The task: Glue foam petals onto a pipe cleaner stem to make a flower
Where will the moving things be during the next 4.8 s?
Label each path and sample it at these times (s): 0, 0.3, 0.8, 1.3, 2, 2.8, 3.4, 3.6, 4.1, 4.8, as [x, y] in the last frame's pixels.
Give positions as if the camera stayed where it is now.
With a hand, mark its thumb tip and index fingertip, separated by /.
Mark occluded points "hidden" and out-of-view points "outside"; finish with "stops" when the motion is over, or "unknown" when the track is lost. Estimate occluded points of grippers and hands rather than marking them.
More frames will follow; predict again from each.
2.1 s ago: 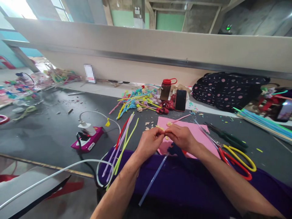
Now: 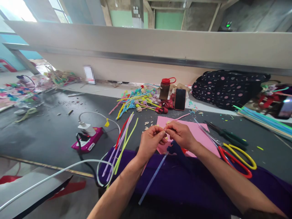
pink pipe cleaner stem: [145, 167] [144, 170] [151, 158] [151, 158] [150, 159] [148, 156] [146, 159] [144, 166] [157, 154] [158, 158]
left hand: [166, 132]/[164, 134] [167, 133]/[165, 134] [165, 132]/[165, 135] [168, 135]/[166, 135] [166, 134]/[164, 135] [163, 130]/[159, 128] [164, 132]/[160, 126] [166, 136]/[163, 125] [167, 132]/[168, 138] [169, 137]/[168, 141]
right hand: [168, 131]/[166, 133] [167, 130]/[168, 134] [168, 131]/[163, 128] [167, 133]/[165, 133] [168, 131]/[166, 134] [168, 127]/[163, 125] [167, 129]/[165, 129] [166, 128]/[161, 129] [171, 124]/[170, 128] [169, 129]/[166, 128]

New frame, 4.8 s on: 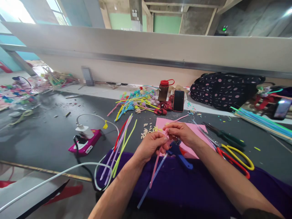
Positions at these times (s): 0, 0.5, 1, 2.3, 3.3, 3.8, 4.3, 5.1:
pink pipe cleaner stem: [157, 160] [157, 159] [162, 161] [155, 158] [157, 162] [157, 160] [153, 158] [153, 155]
left hand: [168, 139]/[168, 143] [166, 133]/[166, 138] [168, 138]/[165, 142] [166, 135]/[168, 139] [169, 139]/[168, 143] [169, 137]/[166, 140] [167, 137]/[165, 138] [163, 133]/[167, 138]
right hand: [168, 131]/[165, 130] [167, 134]/[162, 133] [168, 138]/[165, 138] [168, 135]/[165, 135] [166, 133]/[166, 138] [167, 131]/[167, 134] [166, 134]/[166, 137] [166, 133]/[162, 131]

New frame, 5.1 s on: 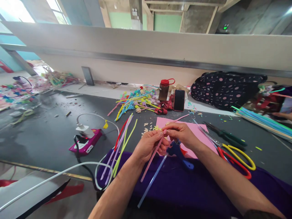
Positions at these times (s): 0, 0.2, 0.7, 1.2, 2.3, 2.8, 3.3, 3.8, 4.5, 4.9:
pink pipe cleaner stem: [153, 155] [154, 154] [157, 157] [152, 151] [158, 156] [160, 157] stops
blue hot glue gun: [175, 148] [175, 148] [175, 148] [175, 148] [202, 138] [190, 146] stops
left hand: [164, 133]/[167, 138] [164, 132]/[167, 137] [167, 135]/[167, 138] [161, 129]/[162, 132] [164, 132]/[166, 135] [161, 132]/[164, 133] [163, 133]/[165, 136] stops
right hand: [166, 133]/[163, 131] [168, 132]/[165, 132] [167, 134]/[163, 134] [177, 152]/[183, 147] [205, 144]/[190, 142] [196, 160]/[178, 154] [192, 161]/[178, 154] [191, 158]/[179, 155] [190, 161]/[182, 157] [190, 162]/[184, 156]

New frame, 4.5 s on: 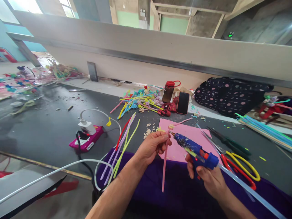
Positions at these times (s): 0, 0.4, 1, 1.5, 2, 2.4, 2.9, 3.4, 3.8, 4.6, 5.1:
pink pipe cleaner stem: [165, 161] [165, 161] [164, 161] [164, 161] [156, 151] [152, 149] [153, 150] [153, 144] [144, 145] stops
blue hot glue gun: [198, 153] [197, 153] [199, 153] [198, 153] [192, 147] [180, 151] [177, 151] stops
left hand: [169, 136]/[170, 139] [168, 135]/[170, 139] [169, 136]/[171, 139] [169, 136]/[170, 139] [157, 128]/[158, 129] [151, 125]/[153, 126] [153, 126]/[155, 127] [147, 123]/[149, 124] [149, 124]/[150, 125] [153, 126]/[154, 128] [151, 125]/[153, 127]
right hand: [197, 166]/[187, 161] [197, 168]/[189, 161] [198, 168]/[192, 161] [197, 169]/[191, 161] [191, 160]/[191, 158] [182, 161]/[187, 157] [181, 161]/[186, 156] [185, 139]/[177, 137] [162, 134]/[160, 135] [161, 125]/[161, 127] [161, 124]/[159, 125]

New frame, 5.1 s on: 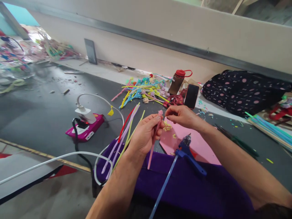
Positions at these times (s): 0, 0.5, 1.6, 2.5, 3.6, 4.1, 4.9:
pink pipe cleaner stem: [153, 141] [154, 144] [156, 143] [155, 145] [160, 149] stops
left hand: [161, 118]/[162, 120] [163, 118]/[163, 121] [167, 120]/[165, 124] [167, 121]/[166, 125] [175, 128]/[172, 128] stops
right hand: [170, 118]/[166, 118] [173, 119]/[172, 119] [173, 136]/[170, 136] [165, 129]/[167, 133] [178, 130]/[176, 121] [177, 132]/[171, 126] [176, 131]/[176, 132]

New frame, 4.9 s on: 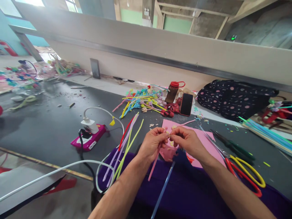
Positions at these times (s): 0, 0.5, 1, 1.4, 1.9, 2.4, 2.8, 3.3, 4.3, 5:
pink pipe cleaner stem: [157, 156] [158, 157] [159, 159] [160, 157] [159, 157] [160, 158] [161, 159] [160, 159] [160, 162] [160, 163]
small pale yellow foam petal: [169, 136] [170, 139] [172, 142] [172, 140] [172, 141] [173, 141] [173, 142] [173, 142] [173, 136] hidden
left hand: [170, 134]/[166, 134] [171, 136]/[167, 135] [173, 140]/[170, 137] [172, 138]/[168, 135] [173, 139]/[170, 136] [175, 139]/[171, 137] [175, 139]/[172, 138] [175, 138]/[172, 138] [172, 135]/[172, 139] [174, 139]/[175, 139]
right hand: [171, 137]/[172, 138] [171, 137]/[174, 141] [173, 140]/[175, 143] [172, 140]/[173, 140] [174, 142]/[174, 142] [176, 142]/[175, 143] [175, 142]/[176, 143] [175, 141]/[175, 142] [176, 136]/[175, 135] [178, 135]/[178, 136]

